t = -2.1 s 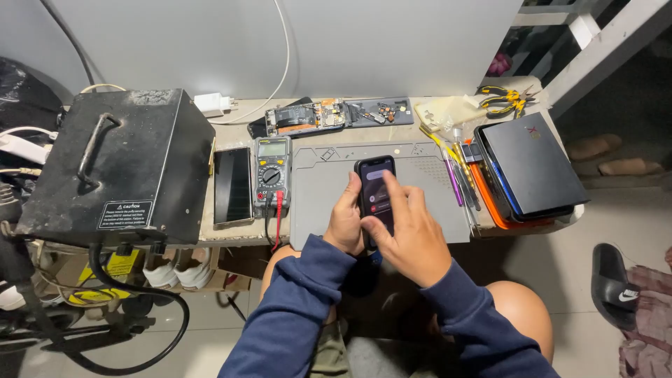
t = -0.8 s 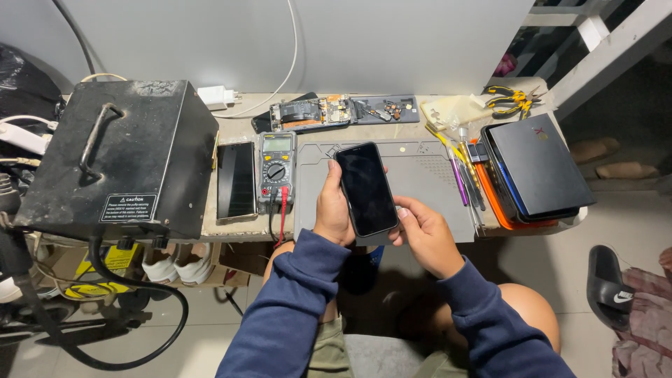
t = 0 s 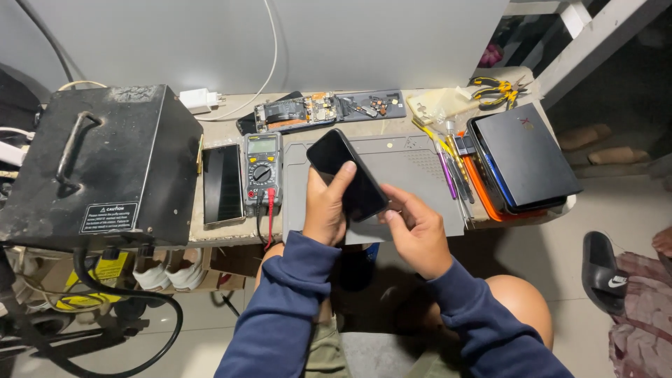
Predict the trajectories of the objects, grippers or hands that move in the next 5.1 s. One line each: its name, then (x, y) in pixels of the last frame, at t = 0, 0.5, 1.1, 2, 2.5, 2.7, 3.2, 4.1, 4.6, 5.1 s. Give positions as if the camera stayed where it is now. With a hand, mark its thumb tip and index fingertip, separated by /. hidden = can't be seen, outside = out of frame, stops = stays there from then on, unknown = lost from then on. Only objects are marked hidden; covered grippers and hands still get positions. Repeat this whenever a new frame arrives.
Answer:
white iPhone: (349, 175) (336, 178) (331, 174) (327, 176) (330, 175) (334, 174) (355, 171) (355, 167) (336, 177) (341, 178)
black phone case: (349, 175) (336, 178) (331, 174) (327, 176) (330, 175) (334, 174) (355, 169) (356, 165) (336, 177) (341, 178)
left hand: (353, 162)/(336, 152) (328, 153)/(328, 156) (349, 155)/(303, 151) (343, 157)/(294, 152) (345, 157)/(301, 149) (346, 153)/(307, 143) (361, 154)/(308, 147) (359, 158)/(320, 138) (317, 146)/(339, 132) (330, 147)/(340, 156)
right hand: (390, 212)/(383, 187) (372, 219)/(369, 208) (378, 211)/(378, 210) (374, 211)/(377, 210) (379, 214)/(381, 215) (379, 216)/(382, 215) (399, 201)/(399, 195) (391, 202)/(399, 177) (356, 220)/(356, 209) (378, 207)/(368, 192)

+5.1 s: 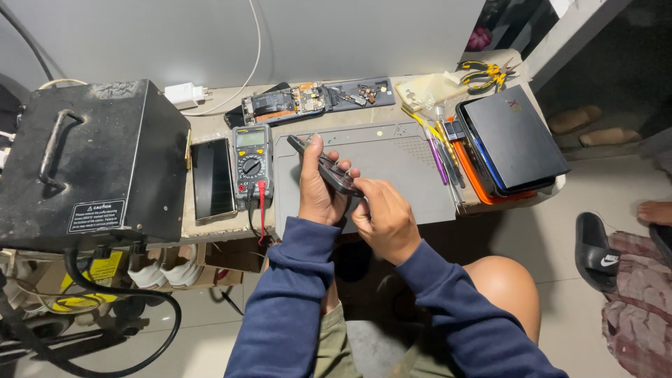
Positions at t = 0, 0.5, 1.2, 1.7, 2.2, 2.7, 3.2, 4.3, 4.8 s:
white iPhone: (328, 168) (328, 168) (322, 166) (318, 168) (324, 167) (337, 182) (331, 184) (354, 163) (355, 170)
black phone case: (328, 168) (328, 168) (322, 166) (318, 168) (324, 167) (337, 182) (331, 184) (356, 158) (357, 165)
left hand: (316, 137)/(327, 146) (318, 137)/(333, 140) (278, 138)/(311, 111) (275, 136)/(311, 103) (285, 132)/(320, 119) (318, 139)/(361, 138) (318, 128)/(381, 137) (381, 152)/(348, 148) (358, 148)/(342, 159)
right hand: (365, 195)/(354, 180) (368, 196)/(360, 187) (366, 195)/(357, 190) (361, 197)/(351, 195) (364, 196)/(356, 194) (367, 189)/(356, 180) (321, 236)/(324, 226) (389, 165)/(390, 156) (390, 176)/(389, 173)

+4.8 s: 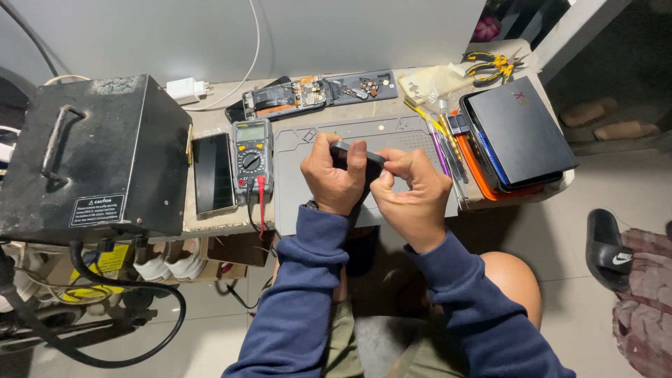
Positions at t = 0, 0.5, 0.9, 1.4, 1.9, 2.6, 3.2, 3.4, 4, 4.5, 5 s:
white iPhone: (355, 164) (358, 161) (354, 162) (357, 164) (358, 163) (356, 165) (347, 157) (342, 160) (342, 159) (336, 154) (343, 145)
black phone case: (357, 159) (360, 157) (357, 162) (359, 163) (359, 162) (358, 163) (349, 154) (342, 156) (343, 155) (340, 156) (362, 163)
left hand: (359, 141)/(342, 153) (361, 140)/(345, 138) (350, 143)/(348, 148) (353, 145)/(348, 149) (354, 144)/(348, 149) (356, 147)/(348, 153) (368, 177)/(345, 138) (357, 182)/(338, 138) (358, 176)/(334, 129) (348, 168)/(326, 125) (345, 149)/(336, 125)
right hand: (391, 170)/(389, 167) (390, 169)/(388, 168) (382, 173)/(372, 164) (387, 174)/(378, 158) (387, 176)/(380, 164) (385, 178)/(384, 161) (374, 174)/(383, 153) (367, 178)/(375, 156) (368, 174)/(379, 155) (359, 183)/(363, 145) (364, 173)/(363, 146)

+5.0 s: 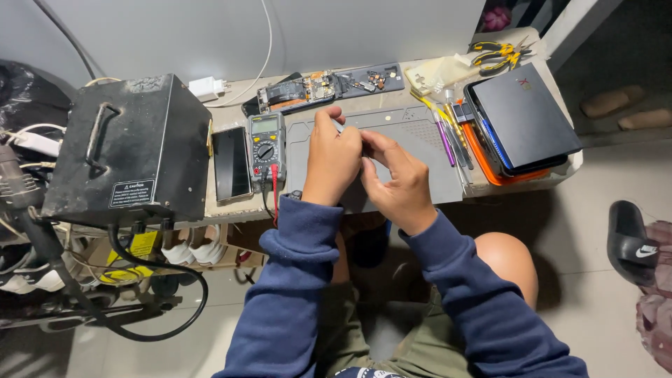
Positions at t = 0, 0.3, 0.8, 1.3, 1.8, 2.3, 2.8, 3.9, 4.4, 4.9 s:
white iPhone: (346, 132) (342, 125) (346, 147) (326, 168) (328, 167) (356, 157) (354, 164) (377, 130) (369, 132) (347, 135)
black phone case: (363, 147) (363, 147) (353, 149) (359, 136) (402, 124) (438, 63) (443, 70) (437, 67) stops
left hand: (349, 136)/(341, 114) (344, 121)/(344, 111) (340, 137)/(334, 115) (324, 174)/(308, 140) (309, 186)/(296, 148) (333, 174)/(326, 138) (328, 172)/(322, 142) (333, 108)/(353, 96) (309, 123)/(356, 98) (300, 119)/(348, 95)
right hand: (366, 158)/(363, 131) (365, 157)/(363, 131) (363, 165)/(370, 129) (371, 166)/(370, 143) (403, 142)/(403, 138) (439, 72)/(443, 78) (441, 74)/(449, 81) (381, 154)/(395, 114) (369, 157)/(390, 123) (348, 176)/(345, 143)

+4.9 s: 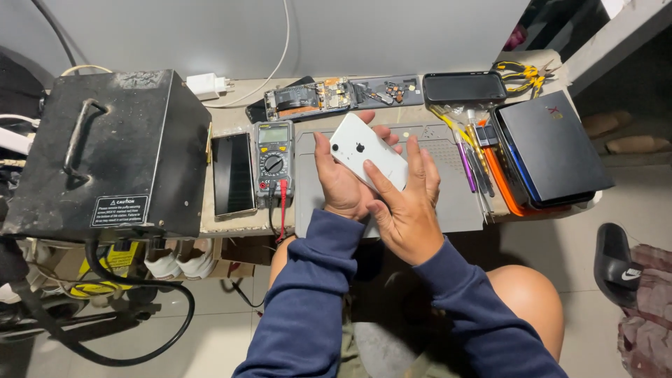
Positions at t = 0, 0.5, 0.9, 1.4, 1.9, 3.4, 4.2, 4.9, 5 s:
white iPhone: (369, 155) (379, 172) (379, 177) (376, 178) (377, 179) (379, 181) (393, 190) (382, 181) (379, 180)
small yellow brush: (450, 125) (450, 125) (450, 125) (443, 112) (454, 90) (436, 167) (426, 200) (422, 223) (428, 202)
left hand: (316, 133)/(371, 110) (329, 135)/(389, 129) (336, 135)/(395, 136) (334, 135)/(394, 134) (338, 136)/(394, 135) (360, 135)/(406, 138) (383, 144)/(425, 152) (366, 136)/(411, 141) (363, 134)/(409, 140)
right hand: (368, 202)/(366, 164) (463, 153)/(456, 148) (454, 124)/(452, 119) (447, 120)/(452, 121) (452, 100)/(458, 99) (424, 176)/(409, 154) (419, 206)/(410, 204) (418, 231)/(409, 228) (422, 209)/(416, 206)

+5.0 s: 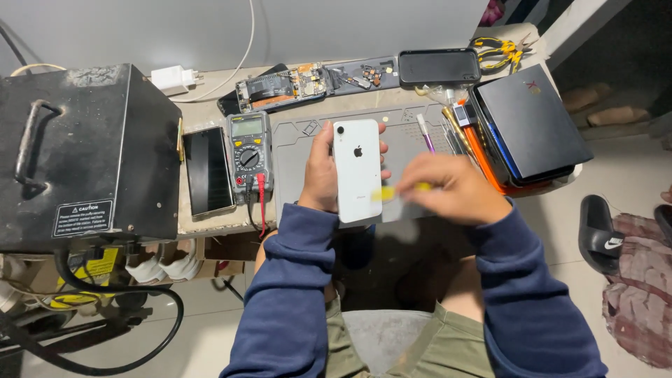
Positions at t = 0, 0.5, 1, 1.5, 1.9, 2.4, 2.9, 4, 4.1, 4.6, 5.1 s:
white iPhone: (357, 170) (363, 175) (360, 173) (346, 162) (339, 160) (331, 165) (360, 162) (332, 160) (322, 154) (332, 149) (361, 147)
small yellow brush: (404, 190) (416, 149) (401, 187) (376, 208) (374, 233) (446, 131) (452, 159) stops
left hand: (337, 124)/(385, 126) (348, 127)/(391, 135) (344, 125)/(388, 135) (320, 118)/(363, 115) (310, 116)/(352, 114) (304, 112)/(349, 122) (342, 120)/(339, 136) (288, 119)/(304, 124) (271, 112)/(287, 128) (291, 114)/(304, 128) (344, 131)/(344, 131)
right hand: (403, 196)/(396, 194) (412, 152)/(408, 146) (399, 193)/(392, 191) (376, 214)/(368, 212) (376, 236)/(366, 239) (451, 147)/(443, 141) (366, 180)/(365, 141) (408, 168)/(371, 182) (441, 140)/(418, 169) (377, 178)/(371, 147) (379, 165)/(390, 128)

